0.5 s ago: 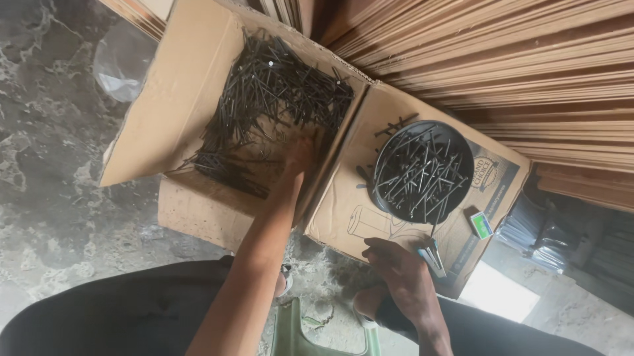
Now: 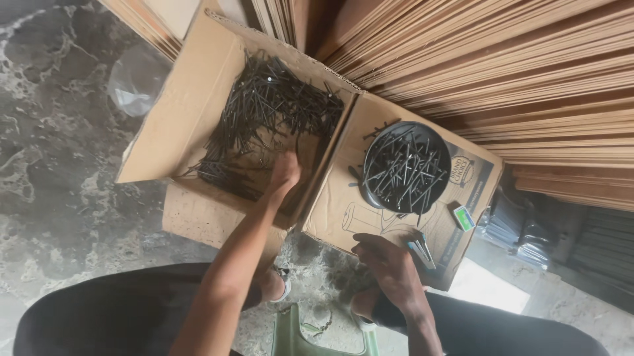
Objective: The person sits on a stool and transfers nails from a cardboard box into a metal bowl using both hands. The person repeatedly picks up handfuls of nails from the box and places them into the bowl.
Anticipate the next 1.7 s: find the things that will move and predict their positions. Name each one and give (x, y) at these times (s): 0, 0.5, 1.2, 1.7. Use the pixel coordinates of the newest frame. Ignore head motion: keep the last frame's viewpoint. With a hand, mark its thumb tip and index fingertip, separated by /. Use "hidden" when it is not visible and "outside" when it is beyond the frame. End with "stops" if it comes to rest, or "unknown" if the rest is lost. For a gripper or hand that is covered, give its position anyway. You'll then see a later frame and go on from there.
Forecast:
small bunch of dark nails: (294, 153) (352, 184) (361, 209) (331, 192)
left hand: (292, 164)/(296, 162) (350, 198)/(354, 202) (375, 215)/(374, 207) (343, 188)/(346, 186)
right hand: (358, 252)/(354, 239) (355, 297)/(352, 273) (416, 251)/(407, 247) (416, 263)/(438, 243)

